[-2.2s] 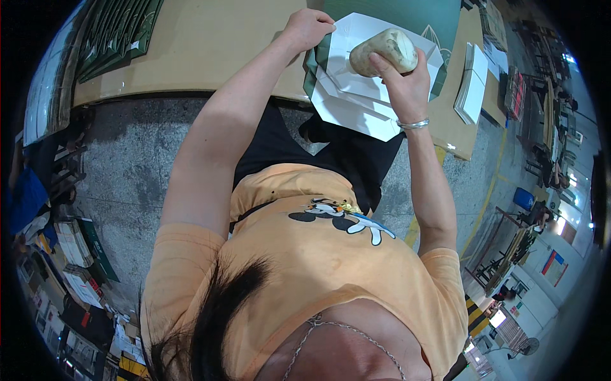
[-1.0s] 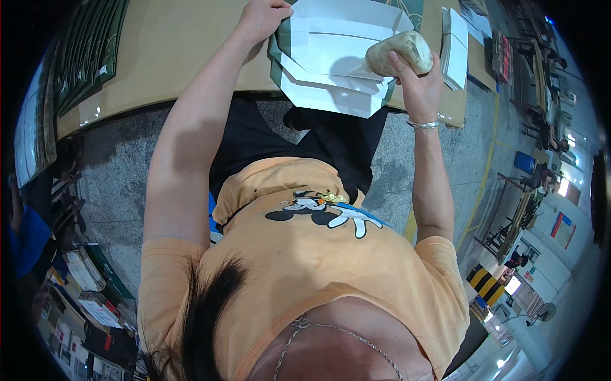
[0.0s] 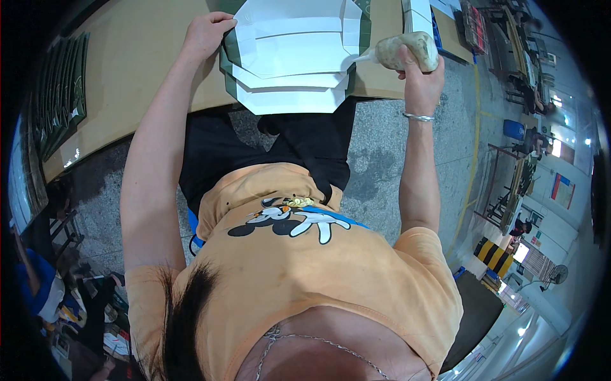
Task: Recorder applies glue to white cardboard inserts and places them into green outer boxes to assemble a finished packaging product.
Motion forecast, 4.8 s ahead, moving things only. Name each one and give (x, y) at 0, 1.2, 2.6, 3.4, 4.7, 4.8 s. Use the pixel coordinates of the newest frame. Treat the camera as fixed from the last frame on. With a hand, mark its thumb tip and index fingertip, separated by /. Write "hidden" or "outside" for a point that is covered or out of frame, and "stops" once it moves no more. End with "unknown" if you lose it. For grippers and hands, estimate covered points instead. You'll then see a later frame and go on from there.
glue squeeze bottle: (404, 52) (411, 5) hidden (403, 72) stops
green paper bag with white flaps: (296, 15) (293, 3) outside (291, 7) (292, 41) (296, 39)
left hand: (233, 21)/(231, 18) (233, 24)/(233, 24) (260, 35)/(257, 39) (235, 45)/(244, 35) (250, 79)/(248, 54) (251, 76)/(248, 55)
right hand: (399, 48)/(416, 48) (407, 1)/(425, 8) (397, 36)/(407, 32) (324, 41)/(322, 35) (324, 88)/(340, 67) (321, 83)/(347, 68)

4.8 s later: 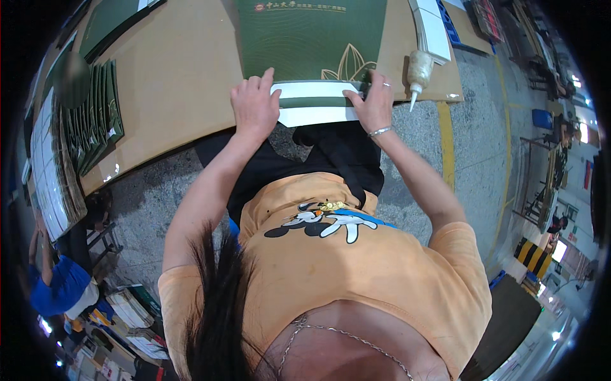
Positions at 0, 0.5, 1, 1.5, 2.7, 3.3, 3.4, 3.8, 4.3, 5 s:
glue squeeze bottle: (419, 71) (419, 71) (419, 71) (419, 71) (424, 63) (276, 21) (274, 24) (273, 21) (274, 22) (281, 56)
green paper bag with white flaps: (313, 51) (292, 23) (161, 49) (120, 84) hidden hidden hidden hidden hidden hidden
green paper bag with white flaps: outside outside outside outside (296, 15) (317, 26) (318, 25) (322, 20) (321, 15) (319, 14)
left hand: (276, 90)/(271, 71) (242, 85)/(236, 74) (113, 114)/(103, 104) (114, 124)/(96, 109) (248, 43)/(250, 40) (258, 52)/(260, 51) stops
right hand: (344, 91)/(366, 74) (350, 66)/(375, 50) (200, 51)/(210, 1) (120, 125)/(127, 103) (425, 48)/(424, 60) (275, 40)/(295, 11) (274, 43)/(294, 13) (274, 39)/(296, 11) (282, 31)/(302, 12) (286, 64)/(301, 42)

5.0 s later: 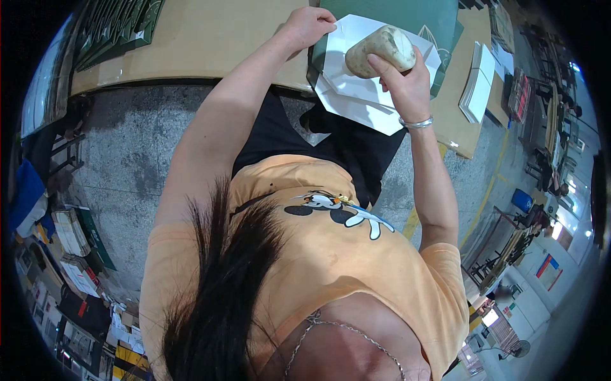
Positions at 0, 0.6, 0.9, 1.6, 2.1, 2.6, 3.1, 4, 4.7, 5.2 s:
glue squeeze bottle: (380, 52) (405, 74) (424, 86) (459, 113) (476, 115) (455, 114) (476, 117) (488, 82) (495, 111) (455, 122)
green paper bag with white flaps: (387, 24) (391, 32) (389, 34) (386, 37) (385, 36) (386, 38) (384, 33) (383, 32) (388, 30) (391, 27)
left hand: (333, 28)/(333, 25) (333, 26)/(333, 26) (332, 26)/(333, 27) (328, 25)/(326, 23) (329, 24)/(328, 23) (328, 25)/(326, 23) (326, 27)/(325, 25) (326, 28)/(324, 28) (329, 29)/(326, 31) (329, 49)/(333, 45)
right hand: (369, 58)/(386, 46) (392, 77)/(407, 66) (410, 87)/(422, 79) (451, 108)/(459, 108) (470, 110)/(478, 111) (449, 110)/(456, 108) (476, 114)/(478, 114) (480, 76)/(487, 82) (504, 105)/(493, 104) (454, 95)/(459, 90)

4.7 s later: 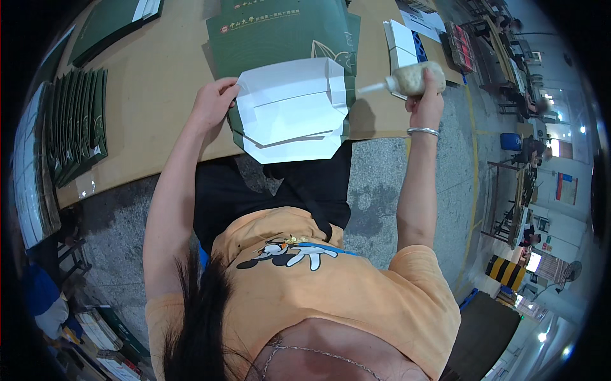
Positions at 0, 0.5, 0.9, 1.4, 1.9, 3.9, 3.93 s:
glue squeeze bottle: (415, 80) (387, 113) stops
green paper bag with white flaps: (284, 65) (281, 61) (283, 83) (285, 91) (282, 88) (108, 96) (108, 96)
left hand: (237, 89)/(238, 91) (245, 108)/(247, 102) (238, 145)/(249, 127) (249, 158)/(250, 137) (263, 144)/(254, 128) (95, 136)/(88, 119) (95, 136)/(89, 118)
right hand: (424, 68)/(416, 74) (377, 88)/(379, 80) (342, 135)/(326, 113) (335, 149)/(328, 120) (321, 135)/(342, 112) (102, 134)/(117, 122) (101, 135)/(114, 129)

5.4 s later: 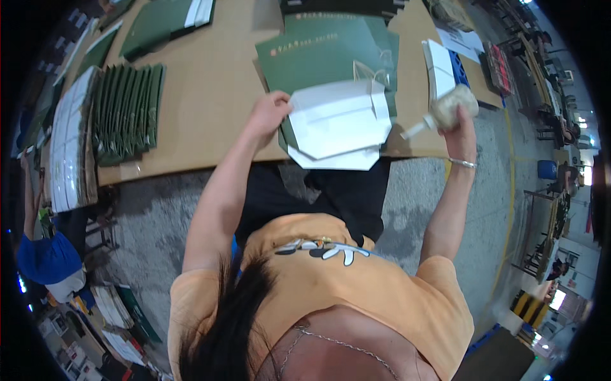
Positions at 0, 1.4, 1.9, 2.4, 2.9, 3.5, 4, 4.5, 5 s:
glue squeeze bottle: (451, 108) (334, 81) (423, 86) (418, 81) (417, 91) (339, 103) (341, 109) (357, 118) (380, 118)
right hand: (456, 105)/(447, 99) (322, 91)/(335, 74) (416, 82)/(427, 77) (405, 79)/(422, 73) (410, 88)/(417, 82) (328, 110)/(338, 98) (329, 117)/(342, 102) (345, 124)/(357, 111) (371, 122)/(381, 114)

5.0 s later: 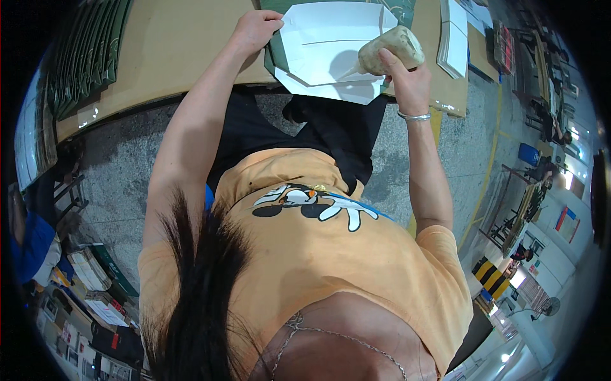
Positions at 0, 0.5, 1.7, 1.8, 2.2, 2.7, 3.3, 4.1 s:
glue squeeze bottle: (390, 51) (420, 62) (442, 64) (445, 62) (444, 62) (449, 78) (433, 69) (433, 69)
green paper bag with white flaps: (332, 14) (331, 13) (331, 12) (331, 11) (331, 10) (334, 10) (331, 21) (338, 35)
left hand: (282, 23)/(283, 19) (280, 22)/(281, 19) (278, 24)/(279, 22) (279, 23)/(279, 22) (279, 23)/(280, 22) (283, 23)/(280, 30) (286, 48)/(292, 40) (296, 72)/(290, 57)
right hand: (380, 53)/(391, 47) (414, 60)/(418, 58) (437, 58)/(444, 60) (441, 56)/(446, 58) (442, 55)/(444, 57) (455, 62)/(450, 78) (381, 65)/(369, 50) (366, 90)/(375, 67)

